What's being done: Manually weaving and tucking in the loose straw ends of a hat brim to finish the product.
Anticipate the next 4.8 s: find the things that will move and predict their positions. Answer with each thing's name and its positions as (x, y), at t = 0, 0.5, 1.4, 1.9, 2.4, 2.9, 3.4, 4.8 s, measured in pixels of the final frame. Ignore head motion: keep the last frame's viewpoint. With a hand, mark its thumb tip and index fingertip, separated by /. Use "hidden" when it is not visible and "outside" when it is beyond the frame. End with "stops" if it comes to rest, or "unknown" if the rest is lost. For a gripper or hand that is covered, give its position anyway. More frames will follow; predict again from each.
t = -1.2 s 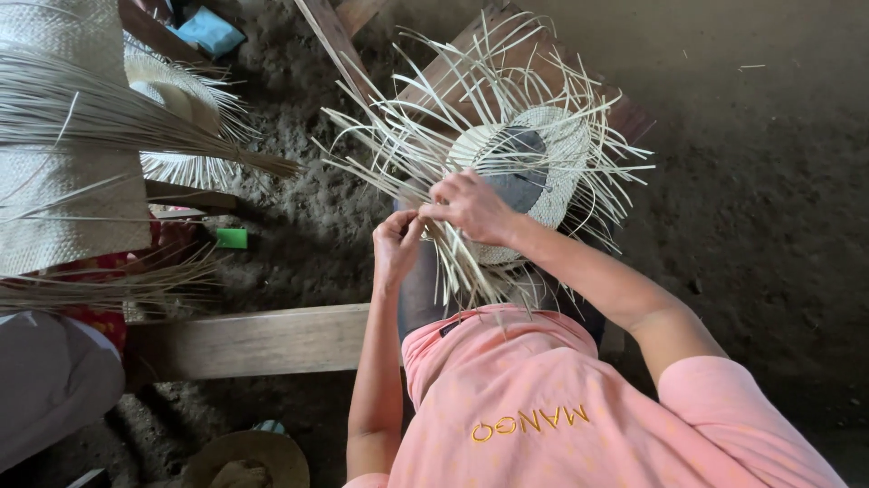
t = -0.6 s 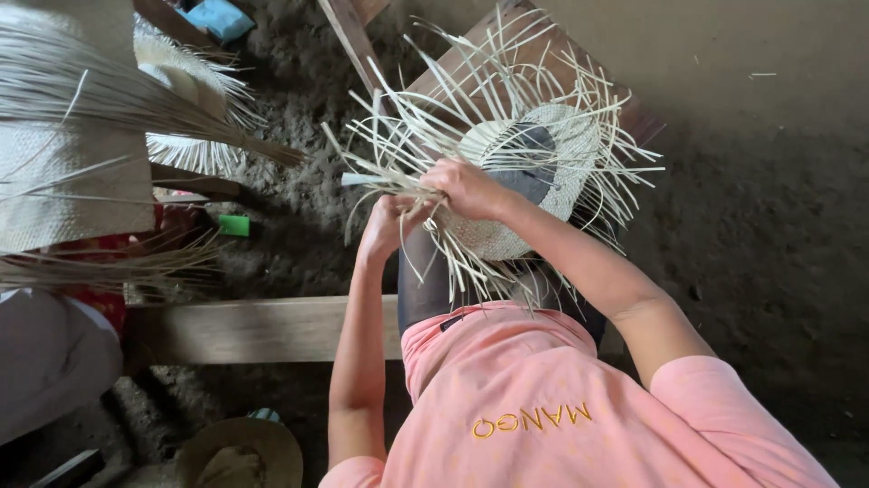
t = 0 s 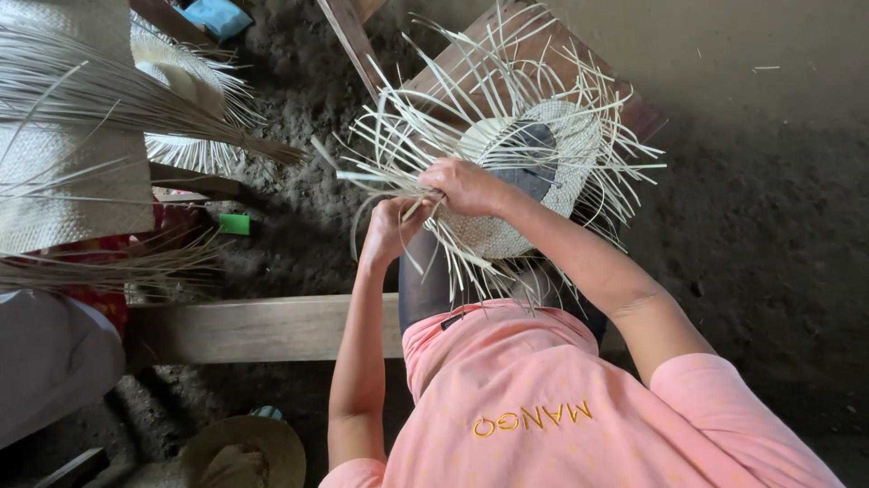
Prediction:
left hand: (431, 211)/(429, 215) (424, 206)/(428, 205) (432, 211)/(435, 208) (431, 205)/(434, 199) (436, 209)/(434, 203) (439, 200)/(437, 208) (445, 201)/(445, 205) (449, 196)/(452, 196)
right hand: (433, 198)/(439, 197) (436, 194)/(437, 196) (433, 192)/(429, 198) (447, 205)/(440, 206) (437, 190)/(439, 194) (438, 186)/(440, 186) (445, 183)/(443, 189) (469, 182)/(467, 175)

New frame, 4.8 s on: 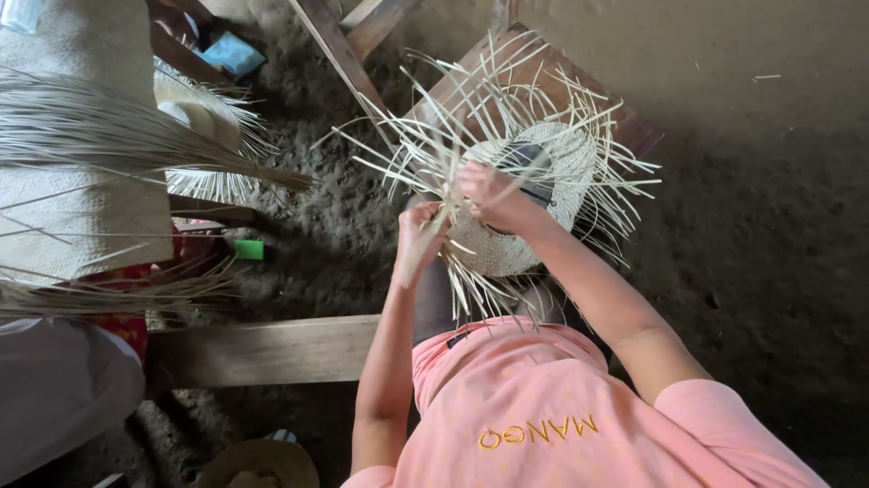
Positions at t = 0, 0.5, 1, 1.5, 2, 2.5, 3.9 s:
left hand: (447, 219)/(450, 219) (457, 216)/(458, 212) (454, 219)/(462, 210) (447, 214)/(458, 211) (452, 215)/(458, 213) (458, 213)/(460, 211) (467, 193)/(464, 204)
right hand: (469, 204)/(466, 197) (453, 197)/(458, 197) (461, 205)/(457, 202) (468, 202)/(470, 204) (466, 193)/(465, 193) (479, 184)/(479, 191) (474, 197)/(494, 200)

